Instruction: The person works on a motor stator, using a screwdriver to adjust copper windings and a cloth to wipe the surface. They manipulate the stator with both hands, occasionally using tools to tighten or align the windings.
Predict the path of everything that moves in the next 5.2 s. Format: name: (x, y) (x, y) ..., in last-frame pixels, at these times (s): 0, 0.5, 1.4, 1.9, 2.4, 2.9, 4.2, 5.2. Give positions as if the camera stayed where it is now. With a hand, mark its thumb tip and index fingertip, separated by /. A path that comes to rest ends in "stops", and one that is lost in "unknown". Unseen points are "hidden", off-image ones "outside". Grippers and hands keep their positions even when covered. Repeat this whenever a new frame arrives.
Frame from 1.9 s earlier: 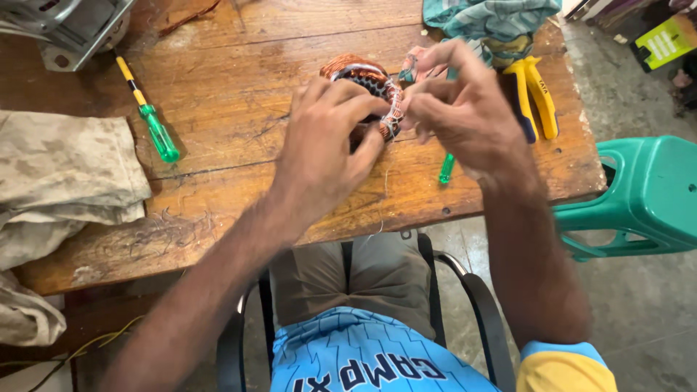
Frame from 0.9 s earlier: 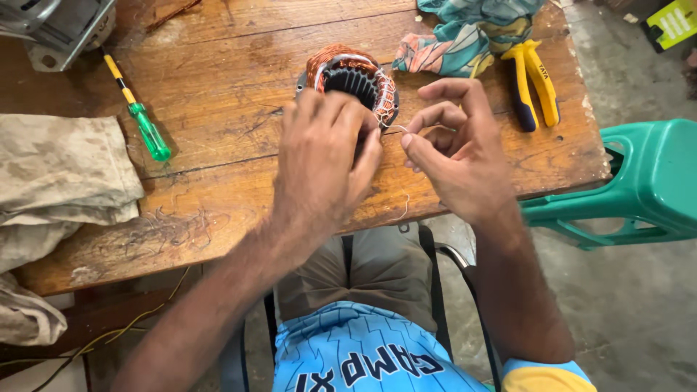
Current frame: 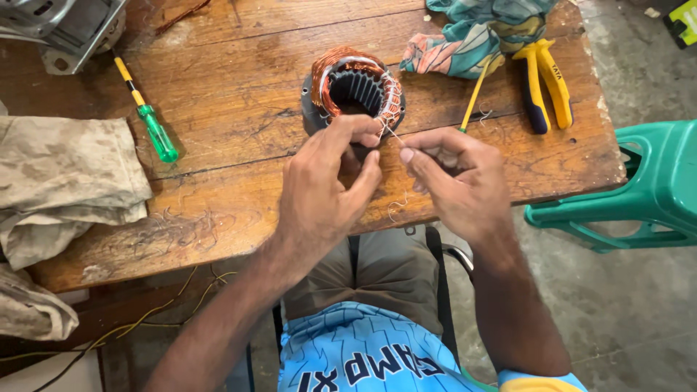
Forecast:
motor stator with copper windings: (353, 98) (356, 93) (367, 105) (362, 107) (365, 104) (356, 102) (360, 101) (352, 103)
white binding thread: (399, 142) (409, 145) (408, 181) (388, 166) (387, 165) (374, 115) (379, 141) (380, 130)
left hand: (374, 156)/(372, 125) (372, 130)/(376, 114) (373, 116)/(361, 86) (353, 101)/(351, 85) (358, 125)/(374, 91) (362, 104)/(358, 102) (355, 135)/(360, 127) (187, 149)/(158, 122)
right hand: (406, 152)/(405, 147) (412, 156)/(414, 148) (417, 150)/(421, 133) (408, 150)/(413, 127) (423, 146)/(430, 127) (385, 124)/(388, 111) (441, 141)/(436, 118) (381, 142)/(391, 139)

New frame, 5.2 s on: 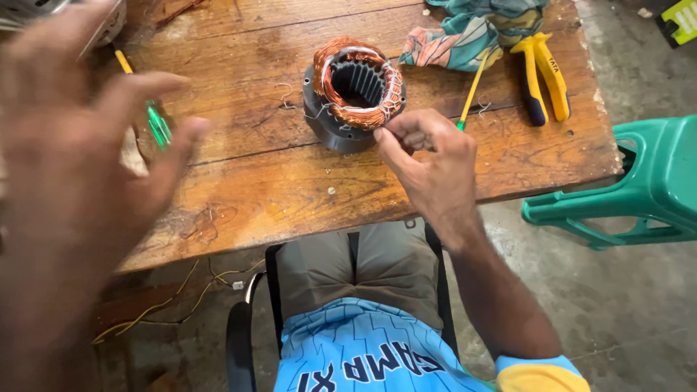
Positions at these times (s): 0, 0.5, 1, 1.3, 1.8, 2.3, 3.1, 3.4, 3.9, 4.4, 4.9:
white binding thread: (381, 122) (387, 120) (382, 119) (391, 113) (380, 119) (384, 117) (383, 116) (386, 116) (392, 120) (387, 122) (379, 157)
left hand: (188, 139)/(159, 110) (308, 185)/(292, 154) (367, 132)/(365, 103) (366, 139)/(362, 114) (370, 106)/(350, 98) (368, 133)/(348, 147) (252, 145)/(234, 135) (371, 200)/(365, 184) (374, 216)/(368, 203) (382, 182)/(377, 162) (363, 162)/(379, 148)
right hand: (382, 134)/(392, 131) (389, 129)/(396, 128) (390, 121)/(406, 119) (396, 108)/(401, 116) (413, 111)/(419, 104) (382, 130)/(394, 120) (390, 120)/(396, 119) (385, 126)/(395, 117) (393, 126)/(405, 123) (389, 133)/(401, 125) (382, 213)/(381, 202)

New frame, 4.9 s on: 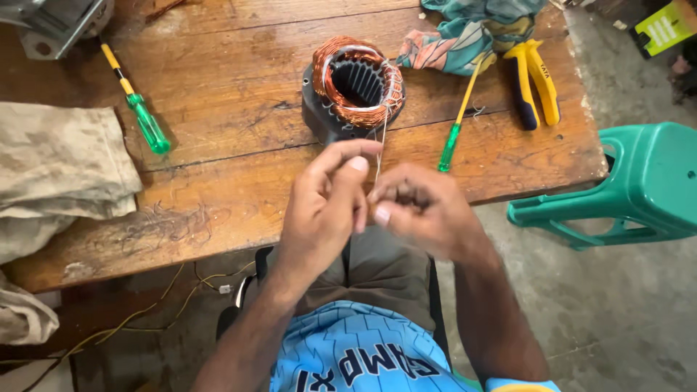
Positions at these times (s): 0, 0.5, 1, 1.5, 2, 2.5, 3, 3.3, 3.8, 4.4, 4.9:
motor stator with copper windings: (353, 90) (353, 90) (353, 90) (353, 90) (353, 90) (353, 90) (371, 99) (386, 89) (377, 90) (381, 92) (375, 93)
white binding thread: (380, 158) (375, 191) (352, 152) (353, 152) (356, 150) (354, 151) (333, 170) (383, 150) (450, 124) (469, 166) (472, 167)
left hand: (367, 162)/(381, 148) (386, 292)/(379, 288) (160, 300)/(131, 293) (331, 270)/(312, 244) (349, 261)/(330, 234) (366, 236)/(353, 210) (379, 107)/(368, 111) (404, 118)/(377, 128) (419, 252)/(392, 221) (377, 103)/(363, 104) (376, 116)/(355, 86)
right hand: (382, 214)/(380, 203) (461, 378)/(429, 355) (393, 124)/(398, 115) (395, 136)/(404, 137) (390, 126)/(396, 129) (394, 147)/(404, 142) (425, 155)/(434, 153) (424, 152)/(436, 138) (525, 138)/(510, 131) (578, 170)/(604, 149) (548, 159)/(572, 139)

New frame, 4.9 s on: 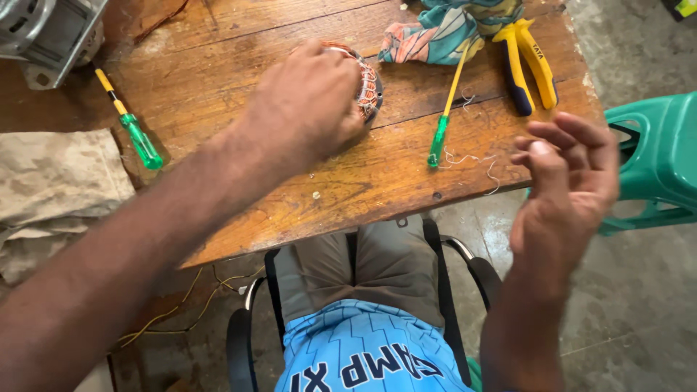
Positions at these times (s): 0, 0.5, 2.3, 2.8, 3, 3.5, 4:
motor stator with copper windings: (351, 91) (334, 87) (320, 97) (320, 97) (320, 97) (320, 97) (323, 88)
white binding thread: (457, 159) (381, 125) hidden hidden (313, 116) (349, 117) (383, 117)
left hand: (356, 114)/(332, 86) (361, 110)/(353, 114) unknown
right hand: (535, 145)/(558, 123) (391, 120)/(392, 102) (538, 43)/(505, 37) (373, 129)/(378, 122) (363, 137)/(369, 128) (374, 129)/(383, 118) (400, 120)/(409, 117)

